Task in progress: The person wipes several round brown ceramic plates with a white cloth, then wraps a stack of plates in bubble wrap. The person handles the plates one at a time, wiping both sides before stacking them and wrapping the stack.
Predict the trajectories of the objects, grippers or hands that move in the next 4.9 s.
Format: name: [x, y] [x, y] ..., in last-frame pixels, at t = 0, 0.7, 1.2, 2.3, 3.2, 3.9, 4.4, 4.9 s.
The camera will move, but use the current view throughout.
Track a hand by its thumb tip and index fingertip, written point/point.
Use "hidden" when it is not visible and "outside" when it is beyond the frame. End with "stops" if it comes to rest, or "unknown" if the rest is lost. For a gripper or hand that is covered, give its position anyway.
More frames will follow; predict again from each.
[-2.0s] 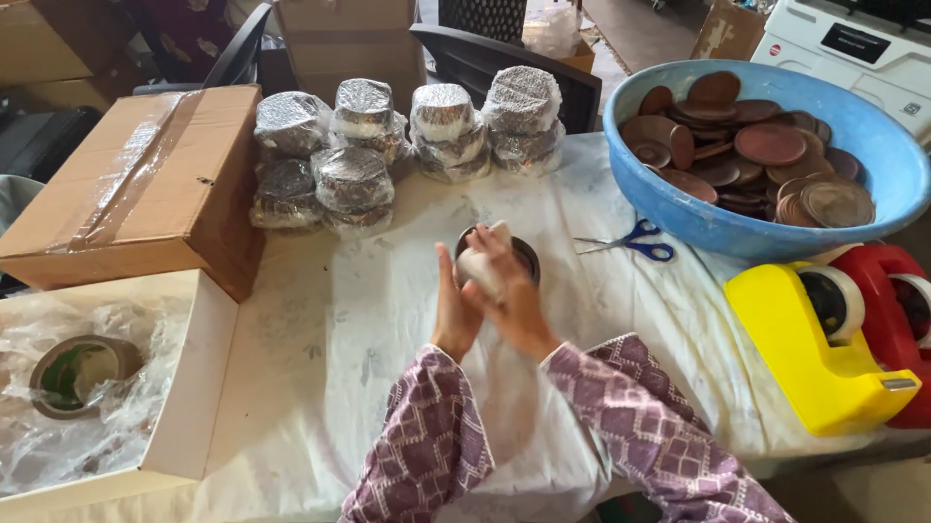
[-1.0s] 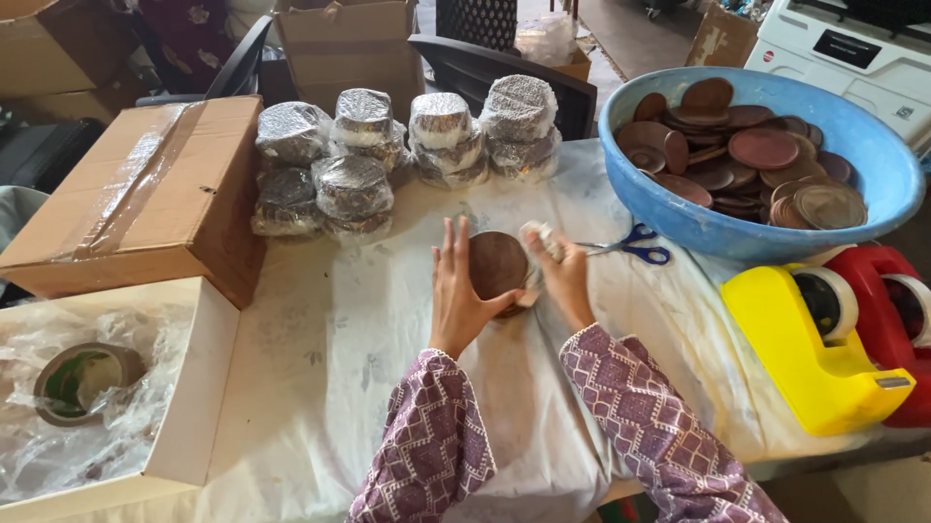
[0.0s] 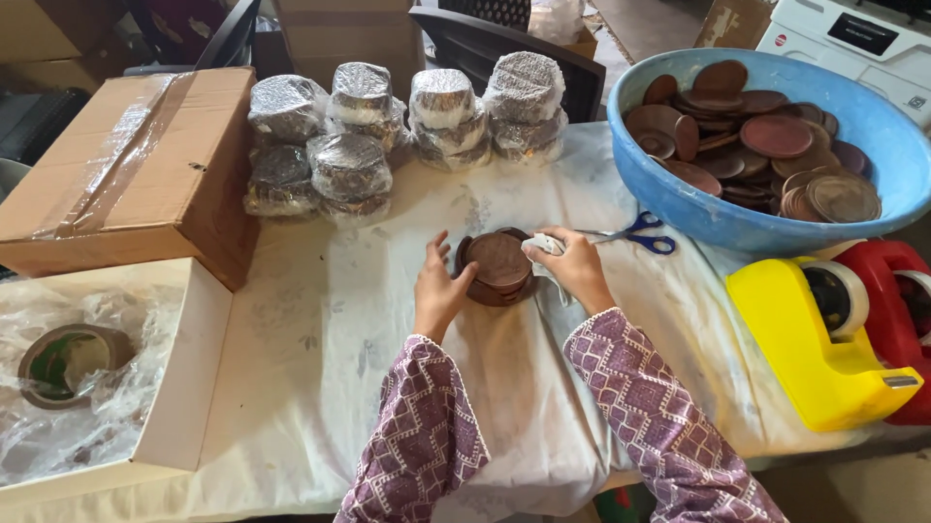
white wiping cloth: [545, 250] [543, 236] [708, 135] [695, 190] stops
left hand: [474, 263]/[441, 229] [464, 247]/[434, 229] [436, 242]/[418, 219] [466, 264]/[437, 243] [461, 262]/[442, 237] [465, 263]/[448, 238] [509, 282]/[458, 235] [489, 427]/[479, 351]
right hand: [526, 249]/[537, 234] [527, 236]/[561, 223] [704, 148]/[743, 132] [504, 264]/[507, 241] [505, 264]/[511, 231] [518, 254]/[513, 232] [538, 253]/[534, 235] [607, 389]/[596, 346]

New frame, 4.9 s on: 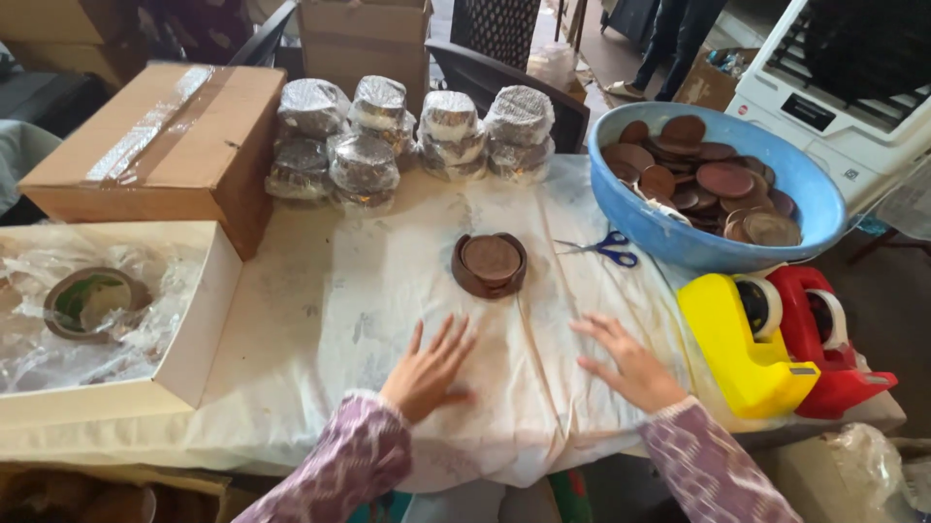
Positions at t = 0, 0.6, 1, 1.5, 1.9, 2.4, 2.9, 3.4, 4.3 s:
left hand: [474, 395]/[471, 327] outside/[573, 489] outside outside/[888, 502] outside/[928, 507] outside outside outside outside
right hand: [580, 362]/[572, 327] [880, 480]/[868, 449] outside outside outside outside outside outside outside

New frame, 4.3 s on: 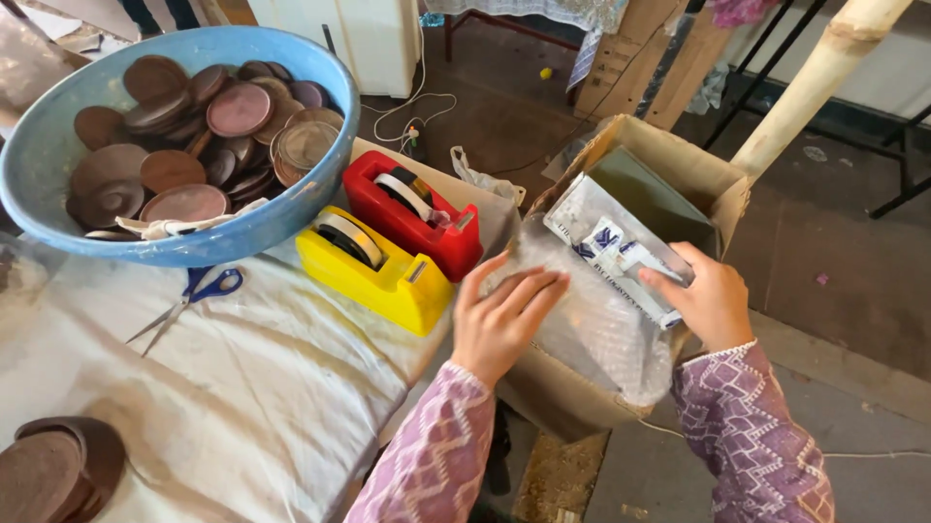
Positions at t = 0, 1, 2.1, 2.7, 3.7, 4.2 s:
bubble wrap sheet: [599, 331] outside [26, 458] outside outside outside
grey metal box with a printed label: [628, 232] [597, 270] stops
left hand: [542, 293]/[562, 275] outside outside outside outside outside
right hand: [640, 272]/[659, 253] [518, 374]/[512, 260] [72, 383]/[86, 364] [60, 417]/[73, 389] outside [75, 373]/[88, 367]

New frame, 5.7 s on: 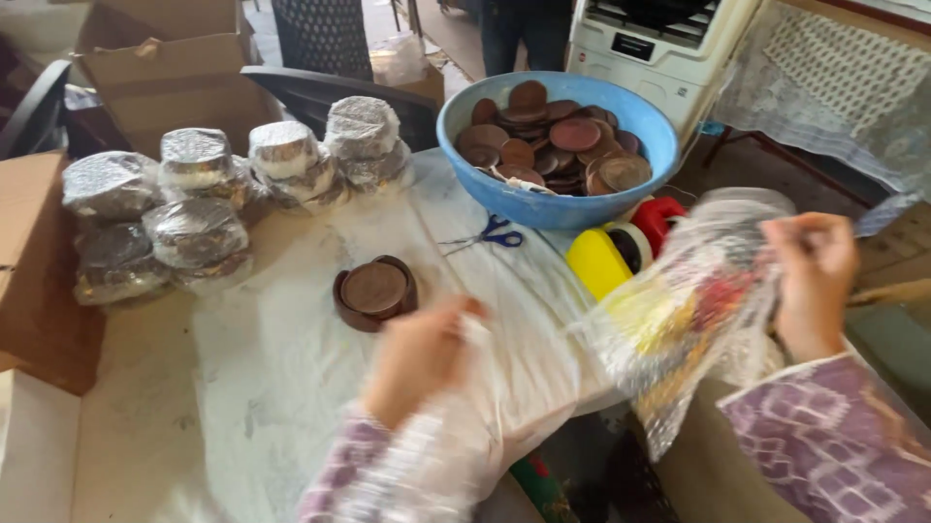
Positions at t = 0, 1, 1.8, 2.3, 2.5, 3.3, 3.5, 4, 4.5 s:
bubble wrap sheet: [429, 458] [735, 476] [737, 444] [645, 413] [597, 421] [493, 429] [518, 425] [749, 478] [769, 483]
bubble wrap sheet: [691, 305] [797, 359] [835, 415] [803, 403] [803, 403] [791, 392] [806, 400] [839, 411] [850, 474]
grey metal box with a printed label: [895, 349] [902, 372] [885, 366] [867, 371] [891, 377] [913, 390] [896, 406] [909, 383] [882, 387]
left hand: [464, 346]/[480, 314] [827, 422]/[769, 389] [843, 444]/[804, 402] [713, 345]/[693, 305] [645, 364]/[625, 303] [541, 376]/[536, 359] [574, 366]/[576, 357] [815, 422]/[806, 420] [812, 414]/[788, 410]
right hand: [775, 226]/[799, 228] [864, 435]/[868, 421] [889, 415]/[901, 419] [843, 431]/[893, 429] [836, 398]/[892, 362] [780, 345]/[777, 335] [848, 335]/[890, 301] [902, 377]/[922, 352] [881, 393]/[888, 367]

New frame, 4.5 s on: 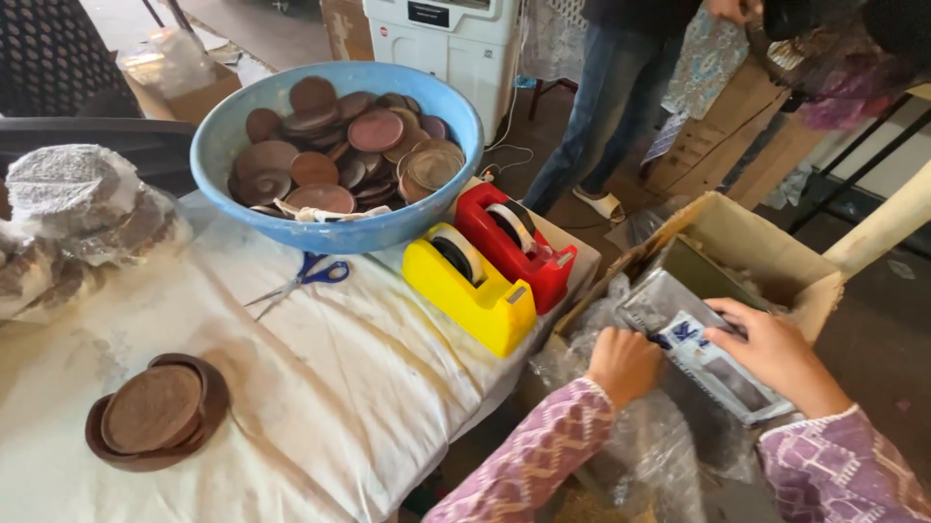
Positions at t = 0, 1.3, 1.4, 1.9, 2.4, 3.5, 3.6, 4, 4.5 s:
bubble wrap sheet: [640, 443] outside outside [198, 459] [166, 430] [124, 486] [137, 476] [110, 367] [103, 422]
bubble wrap sheet: [698, 414] [570, 411] stops
grey metal box with a printed label: [706, 327] [640, 436] [640, 436] [640, 436] [640, 436] hidden hidden hidden hidden
left hand: [660, 365]/[642, 365] [57, 427]/[73, 414] [75, 432]/[95, 409] [127, 457]/[120, 406] [16, 471]/[1, 452] outside outside [19, 478]/outside outside
right hand: [707, 332]/[708, 304] [119, 410]/[70, 366] [171, 405]/[154, 372] [195, 310]/[213, 298] [232, 274]/[245, 266] [43, 435]/[7, 381] [91, 410]/[96, 391] [156, 267]/[163, 268] [181, 283]/[181, 283]

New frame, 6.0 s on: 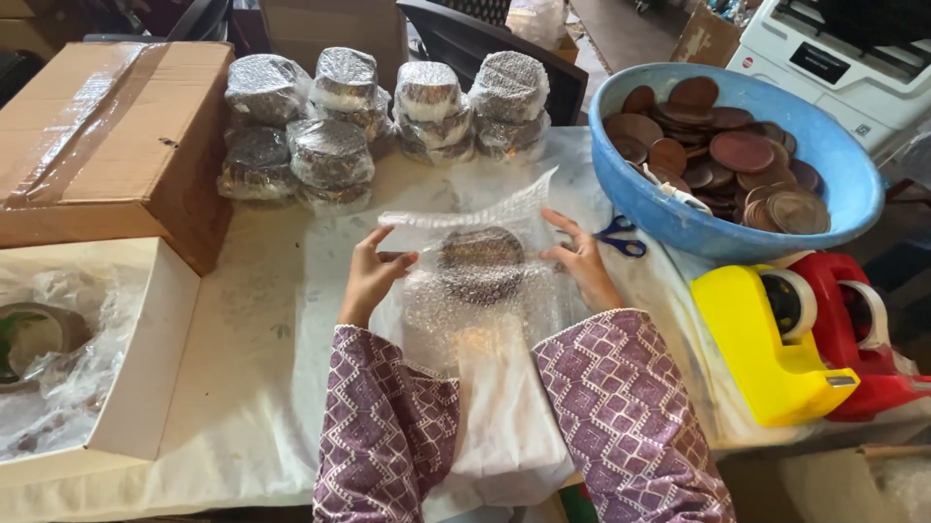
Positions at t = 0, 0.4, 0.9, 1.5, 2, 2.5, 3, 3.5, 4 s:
round brown plate: [482, 260] [482, 260] [482, 260] [482, 260] [482, 260] [490, 262] [490, 258] [564, 227] [497, 253]
stack of brown plates in a round holder: [482, 266] [482, 266] [482, 266] [482, 266] [482, 266] [491, 267] [491, 264] [563, 233] [496, 260]
bubble wrap sheet: [473, 269] [462, 278] [471, 272] [459, 266] [450, 269] [441, 272] [440, 270] [454, 286] [442, 271]
left hand: [416, 255]/[395, 221] [400, 234]/[376, 211] [507, 270]/[500, 247] [493, 245]/[478, 208] [477, 244]/[453, 208] [485, 261]/[462, 228] [484, 259]/[450, 225] [513, 300]/[478, 257] [530, 283]/[490, 237]
right hand: [547, 253]/[545, 210] [533, 252]/[540, 217] [528, 254]/[534, 221] [526, 249]/[518, 222] [526, 274]/[518, 250] [521, 280]/[497, 237] [524, 261]/[508, 228] [531, 257]/[567, 211] [480, 296]/[502, 232]

